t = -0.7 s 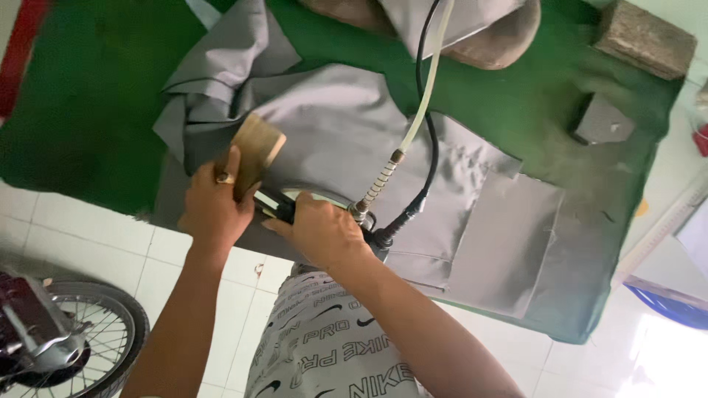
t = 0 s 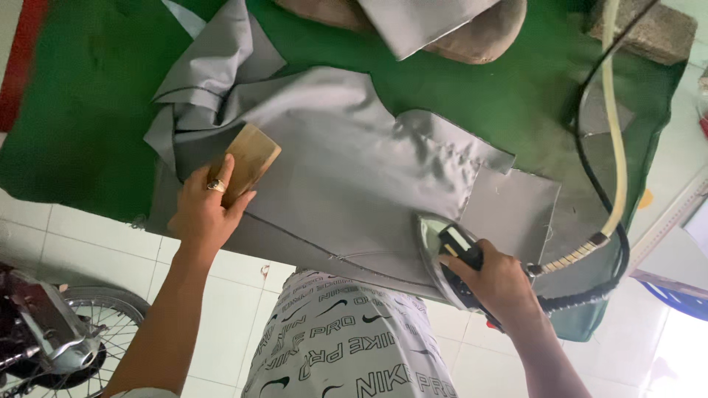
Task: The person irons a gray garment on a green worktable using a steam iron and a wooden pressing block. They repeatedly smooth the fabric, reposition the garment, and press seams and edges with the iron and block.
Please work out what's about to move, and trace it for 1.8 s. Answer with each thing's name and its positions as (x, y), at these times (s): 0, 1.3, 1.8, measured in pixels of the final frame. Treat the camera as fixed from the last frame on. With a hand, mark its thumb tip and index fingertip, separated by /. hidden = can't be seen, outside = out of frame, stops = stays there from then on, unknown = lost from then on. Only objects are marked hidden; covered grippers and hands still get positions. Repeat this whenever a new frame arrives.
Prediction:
steam iron with black handle: (465, 269) (530, 321) (496, 262)
wooden pressing block: (240, 171) (407, 276) (354, 215)
left hand: (253, 193)/(229, 156) (418, 303)/(437, 272) (373, 234)/(373, 194)
right hand: (447, 259)/(473, 261) (510, 327)/(530, 322) (477, 249)/(499, 255)

